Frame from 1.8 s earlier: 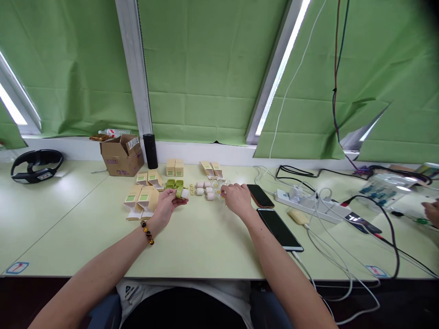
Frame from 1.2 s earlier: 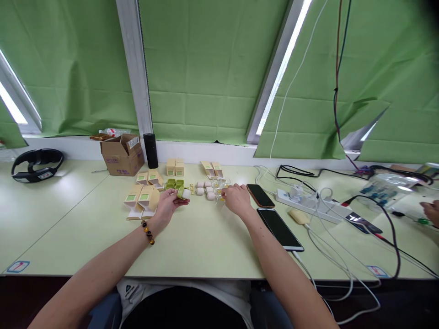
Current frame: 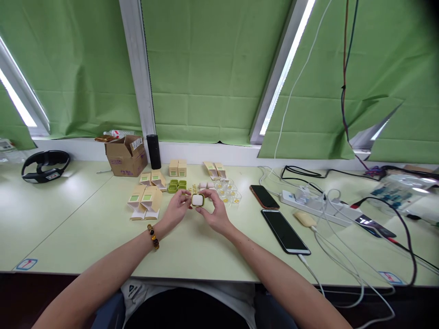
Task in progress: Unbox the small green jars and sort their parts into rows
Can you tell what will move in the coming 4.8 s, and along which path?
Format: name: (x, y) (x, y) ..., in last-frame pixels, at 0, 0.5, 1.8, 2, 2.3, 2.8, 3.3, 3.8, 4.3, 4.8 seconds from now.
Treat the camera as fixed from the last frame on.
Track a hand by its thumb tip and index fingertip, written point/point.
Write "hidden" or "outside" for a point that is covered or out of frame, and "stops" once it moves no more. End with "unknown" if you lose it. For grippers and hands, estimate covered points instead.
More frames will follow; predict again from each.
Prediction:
green jar base: (198, 200) (200, 198) hidden hidden hidden (198, 199) (199, 196) (200, 198) (188, 218) (188, 227)
white jar insert: (198, 200) (195, 198) (196, 201) (197, 202) (197, 201) (192, 199) (192, 196) (177, 184) (185, 187) (203, 195)
left hand: (194, 200)/(192, 196) (194, 205)/(199, 192) (193, 205)/(200, 198) (193, 205)/(199, 201) (193, 205)/(199, 203) (191, 202)/(195, 195) (192, 199)/(194, 194) (174, 182)/(179, 184) (187, 189)/(184, 182) (204, 199)/(205, 195)
right hand: (197, 207)/(200, 194) (198, 202)/(197, 190) (198, 201)/(193, 193) (198, 202)/(193, 194) (199, 201)/(193, 193) (195, 206)/(194, 192) (196, 201)/(194, 191) (201, 199)/(201, 193) (192, 224)/(187, 212) (194, 235)/(186, 223)

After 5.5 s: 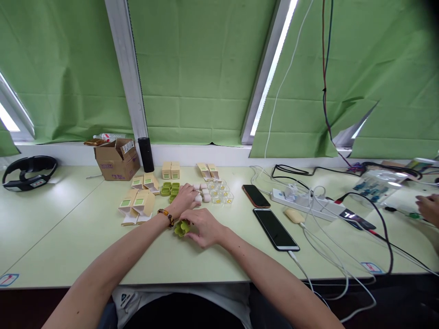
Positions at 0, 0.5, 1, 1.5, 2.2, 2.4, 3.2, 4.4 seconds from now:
green jar base: (182, 228) (190, 204) (190, 201) (189, 200) (189, 201) (191, 200) (190, 202) (189, 203)
left hand: (198, 203)/(198, 198) (181, 197)/(184, 196) (183, 204)/(188, 195) (183, 200)/(185, 193) (185, 199)/(187, 200) (186, 201)/(185, 197) (184, 201)/(186, 202) (187, 207)/(190, 192)
right hand: (186, 235)/(180, 224) (193, 212)/(191, 198) (195, 203)/(192, 196) (195, 201)/(191, 198) (190, 203)/(192, 200) (189, 206)/(195, 194) (188, 209)/(189, 195) (193, 208)/(189, 192)

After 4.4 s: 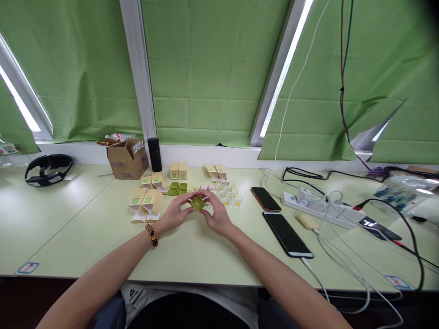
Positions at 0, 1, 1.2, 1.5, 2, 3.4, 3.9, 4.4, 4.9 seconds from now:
green jar base: (198, 203) (198, 207) (198, 208) (199, 204) (199, 204) (181, 200) stops
small gold ring knob: hidden hidden hidden hidden hidden (197, 198) (191, 187) (191, 187) (195, 188)
left hand: (196, 207)/(199, 193) (199, 212)/(200, 201) (200, 212)/(201, 201) (199, 210)/(200, 200) (199, 209)/(199, 198) (177, 184)/(178, 190) (174, 181)/(177, 189) (173, 182)/(176, 188) (170, 180)/(170, 184)
right hand: (201, 208)/(198, 192) (204, 204)/(199, 206) (204, 204)/(200, 207) (203, 204)/(200, 209) (203, 207)/(198, 209) (200, 196)/(197, 198) (194, 185)/(192, 186) (196, 187)/(192, 188) (195, 212)/(194, 215)

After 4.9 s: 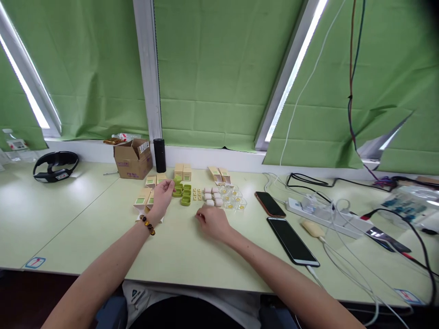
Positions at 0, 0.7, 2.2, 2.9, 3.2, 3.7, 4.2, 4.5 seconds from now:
small cream carton with green label: (187, 175) (187, 175) (187, 175) (187, 175) (187, 175) (187, 175) (188, 174) (195, 169)
left hand: (176, 181)/(175, 185) (174, 190)/(177, 194) (173, 201)/(171, 206) (171, 182)/(174, 181) (175, 171)/(179, 170) (182, 177)/(185, 168) (185, 178)/(189, 172) (191, 170)/(190, 163)
right hand: (199, 214)/(198, 217) (198, 224)/(194, 226) (197, 227)/(194, 227) (197, 227)/(194, 227) (197, 227)/(194, 227) (197, 227)/(193, 226) (197, 227)/(193, 226) (200, 222)/(195, 219)

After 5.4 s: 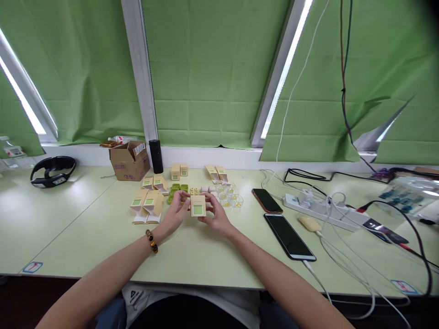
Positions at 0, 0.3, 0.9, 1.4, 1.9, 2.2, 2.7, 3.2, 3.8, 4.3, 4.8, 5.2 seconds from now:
left hand: (190, 199)/(188, 197) (192, 203)/(190, 199) (195, 207)/(196, 200) (191, 210)/(192, 196) (195, 220)/(193, 196) (197, 215)/(192, 202) (193, 213)/(199, 201) (192, 212)/(202, 204) (194, 213)/(203, 204) (195, 212)/(194, 197) (194, 210)/(195, 196) (193, 209)/(195, 190)
right hand: (199, 217)/(201, 196) (199, 216)/(202, 195) (196, 213)/(205, 190) (201, 210)/(203, 192) (201, 212)/(202, 200) (205, 204)/(204, 199) (201, 212)/(202, 194) (202, 215)/(201, 192) (204, 215)/(204, 192) (208, 202)/(214, 189) (215, 195)/(221, 187) (213, 204)/(201, 200)

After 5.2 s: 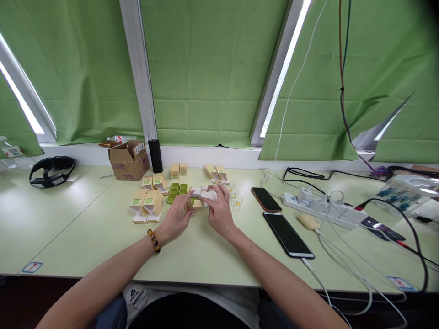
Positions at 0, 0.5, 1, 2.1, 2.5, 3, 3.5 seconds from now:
small cream carton with green label: (195, 202) (191, 199) (195, 202) (186, 196) (178, 187) (186, 193) (196, 202)
green jar in clear wrapper: hidden (192, 198) hidden (205, 198) (201, 207) (198, 217) (198, 217)
left hand: (192, 209)/(194, 190) (189, 205)/(190, 186) (191, 209)/(202, 194) (182, 201)/(191, 186) (177, 190)/(172, 178) (180, 189)/(184, 188) (187, 196)/(192, 191)
right hand: (212, 203)/(200, 199) (209, 210)/(198, 208) (209, 204)/(200, 204) (210, 195)/(212, 198) (204, 202)/(206, 204) (201, 206)/(199, 204) (204, 201)/(197, 200)

